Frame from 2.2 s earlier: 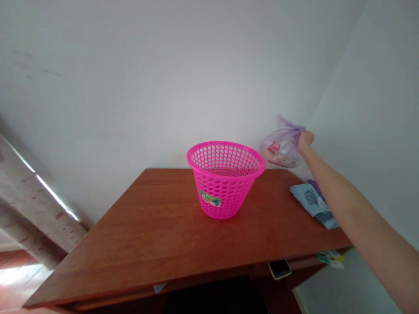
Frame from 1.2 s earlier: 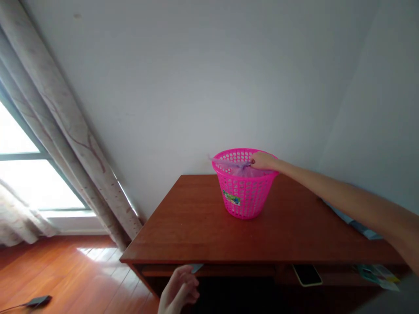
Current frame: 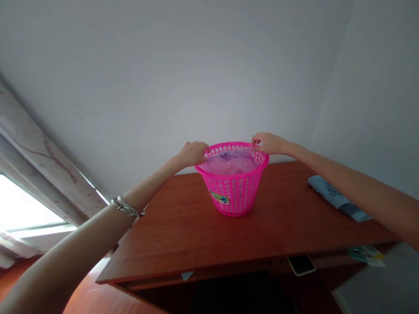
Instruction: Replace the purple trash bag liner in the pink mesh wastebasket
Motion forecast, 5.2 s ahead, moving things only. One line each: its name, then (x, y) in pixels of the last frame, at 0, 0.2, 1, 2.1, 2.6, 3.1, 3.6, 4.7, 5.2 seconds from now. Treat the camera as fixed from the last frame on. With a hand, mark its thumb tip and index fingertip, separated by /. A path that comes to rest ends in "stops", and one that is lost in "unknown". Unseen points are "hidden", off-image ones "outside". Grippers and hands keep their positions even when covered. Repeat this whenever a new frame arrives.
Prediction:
translucent purple trash bag with rubbish: (230, 166) (231, 168) (231, 165) (231, 160) (231, 158) (231, 174) (232, 186) (232, 169) (233, 167)
left hand: (208, 158)/(211, 155) (226, 161)/(227, 158) (203, 156)/(209, 151) (208, 152)/(213, 134) (196, 143)/(199, 145) (157, 177)/(163, 177) (182, 220)/(196, 206) (182, 177)/(193, 166) (201, 160)/(206, 156)
right hand: (252, 151)/(251, 147) (238, 159)/(233, 149) (262, 149)/(259, 151) (248, 149)/(246, 132) (262, 137)/(259, 138) (305, 189)/(304, 196) (296, 199)/(280, 189) (283, 163)/(274, 142) unknown

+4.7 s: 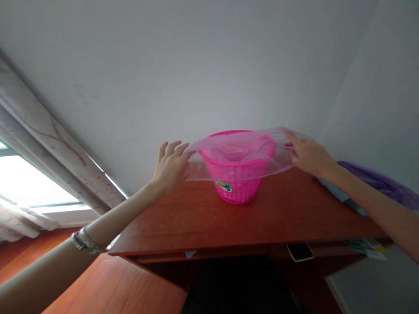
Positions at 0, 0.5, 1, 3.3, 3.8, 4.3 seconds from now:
translucent purple trash bag with rubbish: (237, 157) (237, 155) (237, 164) hidden hidden (236, 169)
left hand: (185, 163)/(196, 152) (205, 147)/(210, 143) (210, 164)/(213, 162) unknown

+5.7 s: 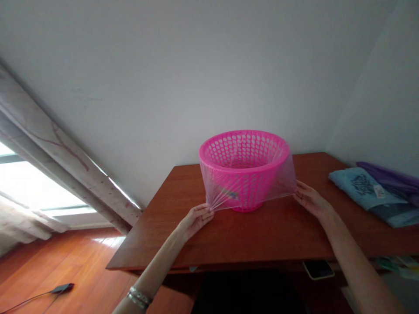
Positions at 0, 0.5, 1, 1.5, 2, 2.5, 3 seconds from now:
translucent purple trash bag with rubbish: (245, 174) (246, 175) (246, 175) (246, 174) (245, 175) (247, 174) (245, 164)
left hand: (208, 211)/(208, 207) (211, 203)/(203, 187) (207, 205)/(207, 201) (209, 208)/(205, 208) (211, 210)/(210, 208) (202, 210)/(205, 203) (194, 187)/(202, 174)
right hand: (296, 189)/(294, 180) (285, 196)/(295, 177) (291, 194)/(291, 177) (290, 194)/(299, 186) (289, 200)/(288, 198) (302, 199)/(300, 195) (314, 177)/(303, 167)

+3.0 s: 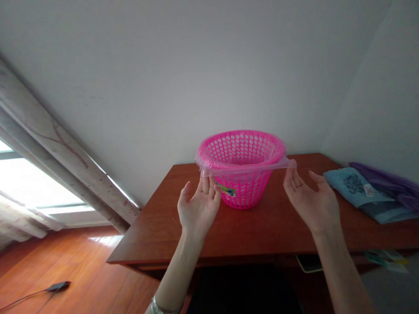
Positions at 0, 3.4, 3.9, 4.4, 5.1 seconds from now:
translucent purple trash bag with rubbish: (242, 161) hidden (240, 149) (241, 127) (242, 130)

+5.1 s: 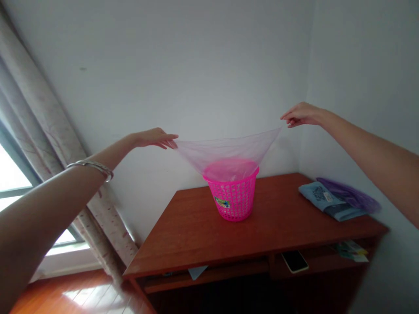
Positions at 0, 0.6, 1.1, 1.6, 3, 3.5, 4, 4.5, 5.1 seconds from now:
translucent purple trash bag with rubbish: (229, 159) (229, 160) (229, 159) (231, 170) (235, 148) (236, 227) (236, 212) stops
left hand: (176, 139)/(175, 146) (190, 155)/(199, 152) (195, 145)/(200, 143) (209, 145)/(211, 151) (174, 93)/(196, 109) (202, 141)/(204, 153) (218, 151)/(217, 162) (234, 154)/(232, 163) (239, 164)/(236, 172)
right hand: (284, 116)/(284, 121) (270, 139)/(257, 145) (257, 137)/(252, 137) (253, 143)/(252, 147) (281, 27)/(276, 46) (266, 137)/(264, 148) unknown

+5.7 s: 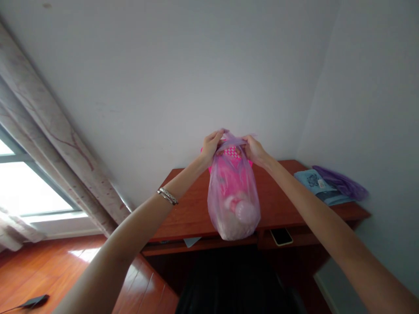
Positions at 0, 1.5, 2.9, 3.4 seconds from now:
left hand: (224, 130)/(229, 134) (221, 143)/(225, 145) (215, 144)/(215, 137) (202, 158)/(202, 151)
right hand: (242, 139)/(239, 144) (237, 148)/(240, 156) (254, 139)/(245, 135) (267, 153)/(259, 144)

